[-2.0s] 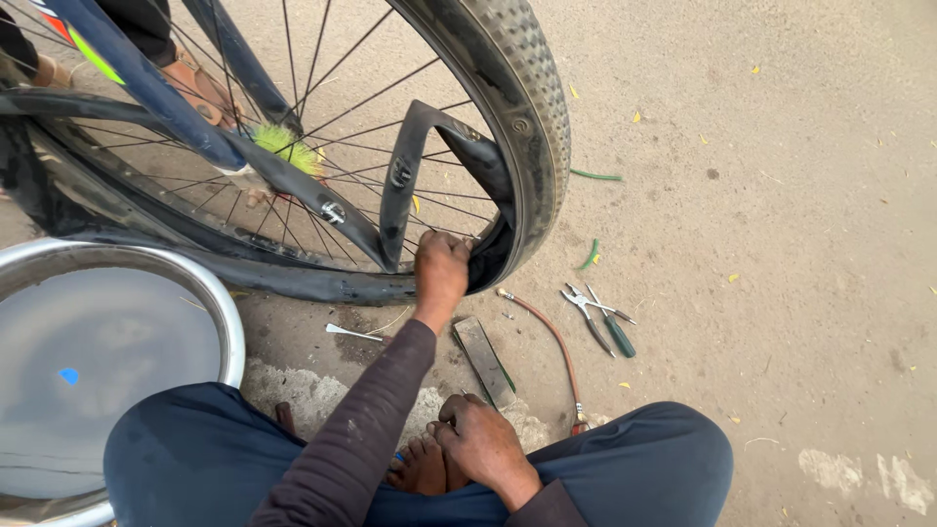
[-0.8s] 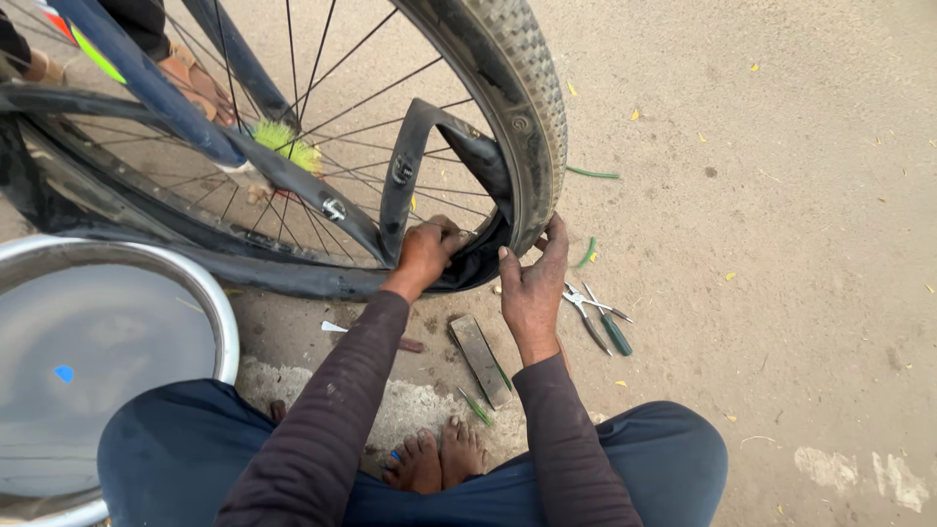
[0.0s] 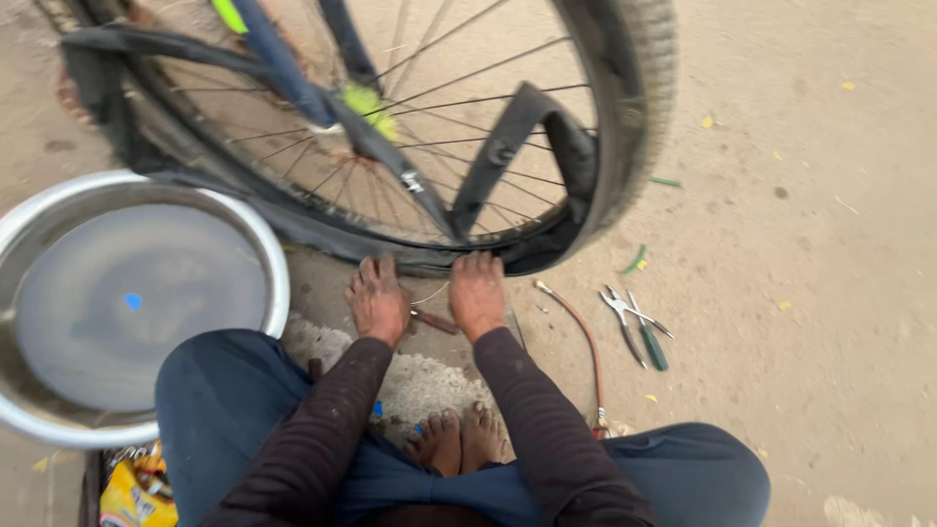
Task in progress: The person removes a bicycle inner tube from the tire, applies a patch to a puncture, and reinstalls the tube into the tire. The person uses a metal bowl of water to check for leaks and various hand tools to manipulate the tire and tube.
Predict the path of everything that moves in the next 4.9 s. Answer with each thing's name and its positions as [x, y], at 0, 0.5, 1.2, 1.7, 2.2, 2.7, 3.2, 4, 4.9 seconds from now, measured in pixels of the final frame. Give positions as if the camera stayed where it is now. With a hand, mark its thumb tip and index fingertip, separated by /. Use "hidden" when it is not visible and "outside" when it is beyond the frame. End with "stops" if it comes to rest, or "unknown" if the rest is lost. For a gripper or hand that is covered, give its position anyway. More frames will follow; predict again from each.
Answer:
bicycle front wheel with knobby tire: [373, 102] [405, 81] [405, 97] [406, 113] [404, 80] [412, 116] [402, 88] [419, 110] [429, 122]
black rubber inner tube: [425, 205] [425, 209] [374, 197] [387, 181] [346, 165] [362, 203] [370, 171] [268, 260] [261, 257]
left hand: [403, 282]/[396, 251] [403, 281]/[398, 257] [467, 296]/[446, 259] [465, 279]/[468, 269] [575, 289]/[571, 255] [487, 307]/[479, 281] [446, 315]/[423, 237] [535, 281]/[534, 251] [466, 485]/[468, 452]
right hand: [461, 286]/[468, 263] [421, 314]/[450, 273] [537, 282]/[538, 272] [497, 275]/[501, 260] [587, 267]/[593, 251] [569, 275]/[575, 269] [578, 280]/[557, 255] [552, 277]/[563, 252] [492, 283]/[479, 260]

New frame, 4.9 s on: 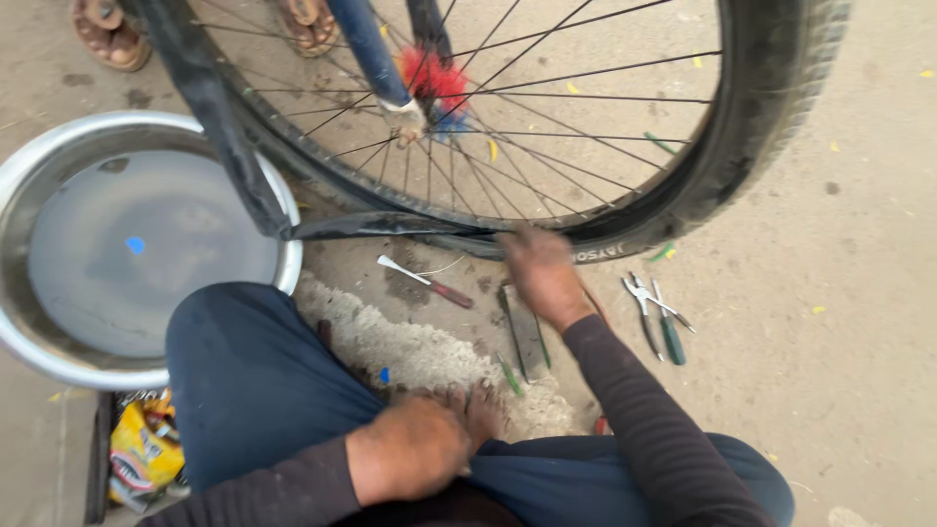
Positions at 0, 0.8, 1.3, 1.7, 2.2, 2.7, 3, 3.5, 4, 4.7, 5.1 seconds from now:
bicycle front wheel with knobby tire: [454, 88] [431, 72] [427, 67] [415, 58] [388, 2] [431, 31] [424, 6] [407, 18] [419, 49] [431, 50] [412, 26]
black rubber inner tube: [271, 222] [263, 222] [290, 219] [295, 200] [309, 186] stops
left hand: [466, 464]/[471, 431] [368, 355]/[355, 313] [445, 274]/[434, 210] [433, 249]/[430, 236] [553, 167]/[554, 146] outside outside [618, 165]/[630, 130] [652, 242]/[637, 209] [633, 226]/[622, 175] [656, 218]/[640, 192]
right hand: [508, 263]/[496, 238] [522, 361]/[524, 356] [620, 277]/[648, 234] [605, 214]/[679, 199] [599, 208]/[665, 190] [605, 170]/[726, 141] [668, 124]/[679, 94] [648, 182]/[722, 150] [709, 198]/[721, 147] [666, 182]/[722, 153] [680, 173]/[735, 119]

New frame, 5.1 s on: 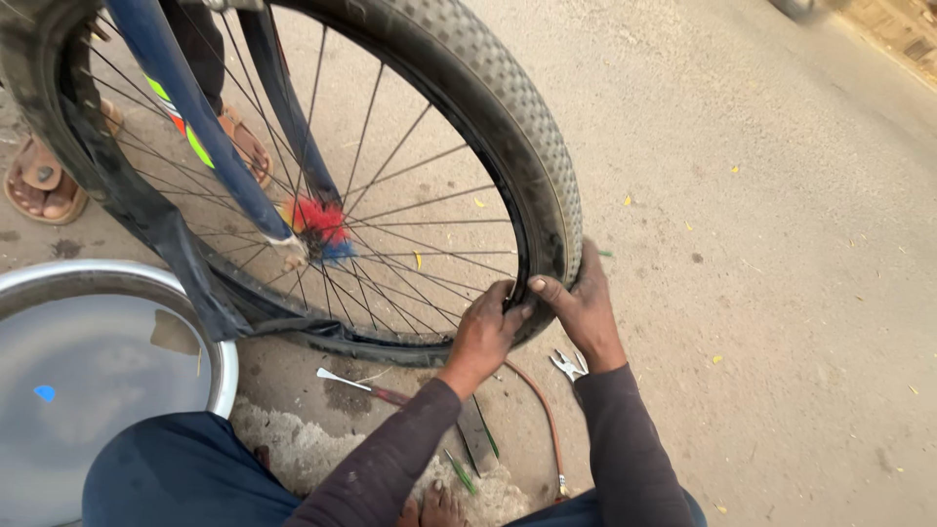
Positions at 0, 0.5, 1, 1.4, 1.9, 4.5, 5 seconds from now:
bicycle front wheel with knobby tire: [307, 183] [337, 170] [346, 174] [331, 167] [341, 229] [474, 264] [470, 267]
black rubber inner tube: [223, 322] [223, 322] [226, 317] [317, 356] [350, 365] hidden hidden
left hand: [528, 308]/[514, 289] [489, 344]/[487, 312] [480, 360]/[474, 332] [534, 251]/[534, 244] [457, 363]/[444, 324] unknown
right hand: [530, 272]/[561, 228] [543, 246]/[577, 224] [531, 298]/[538, 284] [523, 262]/[600, 205] [517, 258]/[602, 208] [463, 294]/[482, 268] [466, 310]/[483, 282]

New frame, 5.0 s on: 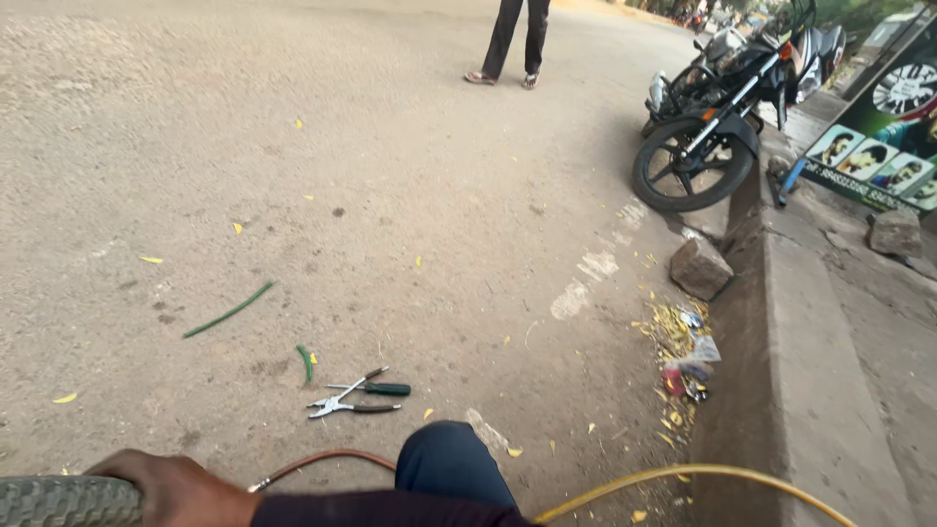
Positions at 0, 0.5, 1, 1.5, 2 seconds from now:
bicycle front wheel with knobby tire: [66, 502] outside outside outside outside
right hand: outside/[114, 483] outside outside outside/[71, 485] [166, 510]/[177, 485]

